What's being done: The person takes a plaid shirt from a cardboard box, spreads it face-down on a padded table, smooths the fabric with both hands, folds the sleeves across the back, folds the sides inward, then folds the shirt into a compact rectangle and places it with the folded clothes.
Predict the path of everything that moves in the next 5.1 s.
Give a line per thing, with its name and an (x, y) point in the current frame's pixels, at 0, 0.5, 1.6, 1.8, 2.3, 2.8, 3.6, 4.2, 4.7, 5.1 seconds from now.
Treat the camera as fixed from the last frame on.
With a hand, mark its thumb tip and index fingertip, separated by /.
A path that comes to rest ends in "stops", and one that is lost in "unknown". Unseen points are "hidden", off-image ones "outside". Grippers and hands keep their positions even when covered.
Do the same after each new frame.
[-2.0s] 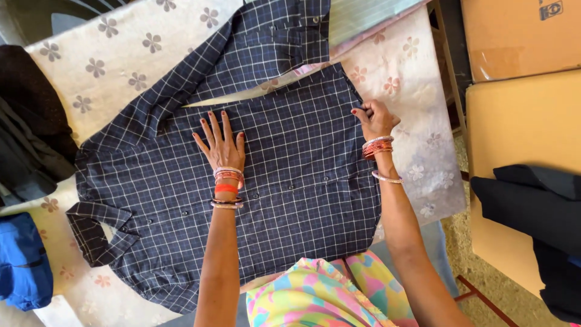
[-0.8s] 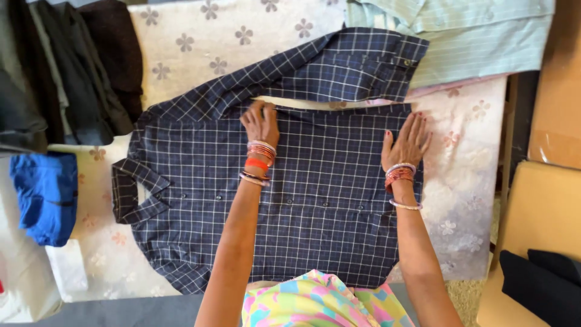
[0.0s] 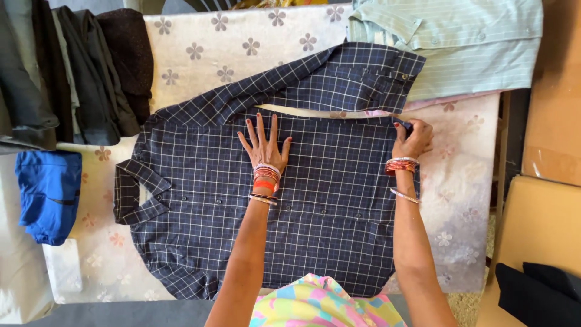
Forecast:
left hand: (290, 137)/(275, 114) (264, 142)/(261, 124) (214, 142)/(212, 128) (214, 160)/(196, 135) (198, 151)/(179, 126) (248, 160)/(235, 139) (270, 161)/(252, 141) (260, 192)/(242, 171) (260, 189)/(243, 170) (238, 223)/(220, 208)
right hand: (396, 122)/(409, 121) (289, 183)/(295, 156) (293, 180)/(292, 156) (294, 179)/(293, 156) (293, 175)/(294, 152) (307, 171)/(315, 150) (397, 149)/(427, 138) (415, 186)/(438, 169) (352, 209)/(365, 193) (393, 223)/(416, 210)

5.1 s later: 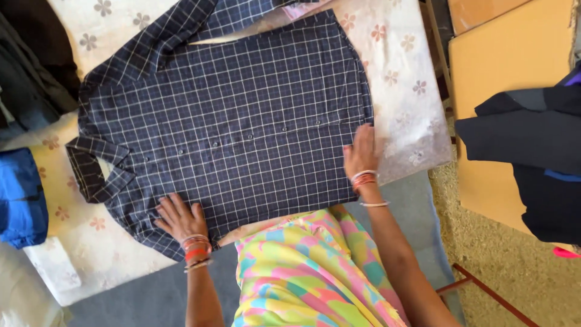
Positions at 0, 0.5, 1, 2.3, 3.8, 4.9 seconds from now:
navy plaid long-sleeved shirt: (227, 120) (227, 120) (227, 120) (236, 138) (256, 140) outside
left hand: (197, 203)/(173, 195) (215, 210)/(190, 203) (143, 251)/(113, 258) (126, 196)/(85, 197) (152, 191)/(131, 198) outside
right hand: (344, 148)/(358, 128) (319, 179)/(331, 154) (318, 188)/(329, 164) (371, 126)/(383, 119) (383, 139)/(388, 136) outside

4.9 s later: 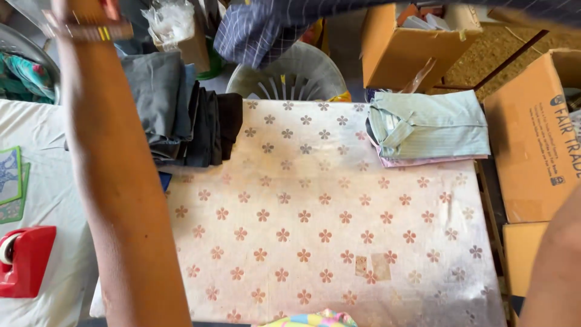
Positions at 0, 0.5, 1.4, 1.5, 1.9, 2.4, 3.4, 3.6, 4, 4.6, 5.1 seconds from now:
navy plaid long-sleeved shirt: (304, 11) (317, 147) (298, 186) (297, 184) (284, 180) (286, 169) (290, 209) (292, 205) (290, 205) (291, 208) (288, 210)
left hand: (150, 15)/(149, 1) (207, 169)/(209, 160) (198, 213)/(211, 207) (202, 186)/(215, 180) (279, 123)/(267, 111) (223, 99)/(231, 102) outside (198, 273)/(175, 262) (190, 302)/(183, 316) (192, 277)/(191, 285) (180, 253)/(155, 250)
right hand: (523, 67)/(536, 70) (434, 171)/(441, 168) (427, 211)/(422, 204) (413, 183)/(410, 180) (352, 164)/(339, 144) (352, 163)/(354, 151) (366, 282)/(359, 275) (366, 284)/(359, 272) (366, 285)/(360, 273) (368, 286)/(363, 276) (373, 287)/(369, 279)

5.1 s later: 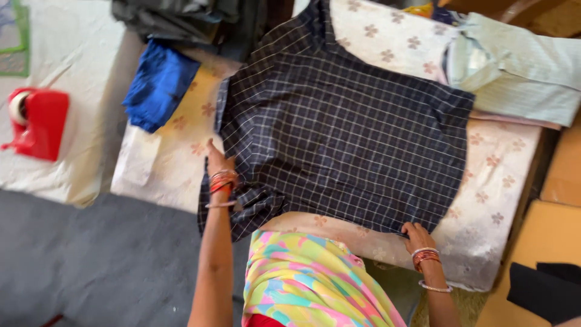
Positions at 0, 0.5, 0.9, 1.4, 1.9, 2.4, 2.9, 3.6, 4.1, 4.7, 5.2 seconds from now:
navy plaid long-sleeved shirt: (340, 136) (356, 150) stops
left hand: (231, 153)/(208, 144) (303, 167)/(299, 142) (285, 183)/(260, 158) (298, 155)/(284, 131) (289, 140)/(281, 118) (293, 116)/(284, 93) (318, 106)/(307, 81) (329, 89)/(320, 63) (363, 116)/(369, 92) (318, 75)/(314, 51) (252, 112)/(254, 92)
right hand: (408, 239)/(407, 231) (354, 194)/(365, 175) (424, 215)/(450, 210) (385, 186)/(404, 165) (441, 180)/(469, 173) (498, 168)/(525, 159) (470, 143)/(483, 133) (463, 162)/(485, 153) (390, 141)/(400, 117) (423, 104)/(443, 82) (463, 154)/(481, 147)

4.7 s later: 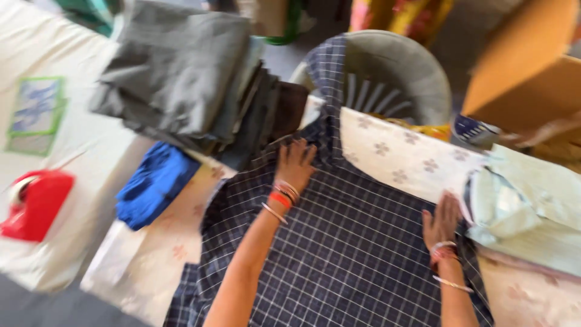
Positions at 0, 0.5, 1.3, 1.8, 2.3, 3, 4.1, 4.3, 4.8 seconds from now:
left hand: (315, 171)/(313, 149) (248, 197)/(253, 178) (231, 244)/(223, 222) (305, 308)/(308, 278) (236, 268)/(231, 246) (237, 236)/(236, 217) (276, 209)/(273, 190) (346, 231)/(347, 209) (292, 181)/(294, 162)
right hand: (423, 211)/(443, 192) (472, 272)/(493, 266) outside (316, 315)/(337, 297) outside outside (442, 296)/(471, 300) (354, 247)/(366, 227) (499, 300)/(525, 292)

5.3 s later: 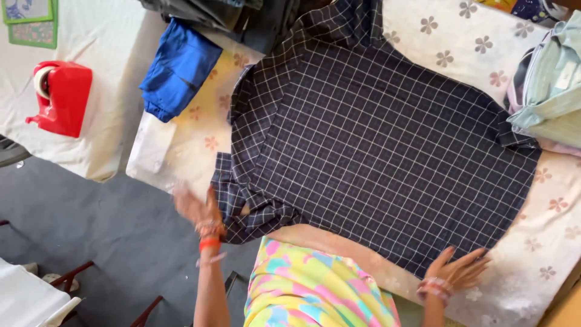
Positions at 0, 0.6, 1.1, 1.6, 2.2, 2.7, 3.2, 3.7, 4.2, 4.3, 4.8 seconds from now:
navy plaid long-sleeved shirt: (368, 145) (363, 149) (366, 140) (370, 131) (377, 128) (379, 131) (377, 142) (397, 141) (397, 141) (397, 141) (368, 148)
left hand: (216, 183)/(186, 181) (197, 207)/(201, 205) (217, 102)/(213, 101) (264, 99)/(254, 92) (241, 126)/(235, 121) (239, 138)/(236, 132) (242, 143)/(237, 131) (293, 164)/(291, 140) (280, 148)/(272, 124) (283, 147)/(278, 128) (286, 136)/(279, 145)
right hand: (453, 246)/(486, 248) (416, 279)/(422, 271) (463, 244)/(461, 239) (477, 213)/(489, 215) (485, 238)/(484, 242) (472, 241)/(474, 247) (470, 244)/(487, 246) (385, 209)/(406, 192) (481, 239)/(514, 239) (477, 226)/(513, 229) (306, 36)/(296, 23)

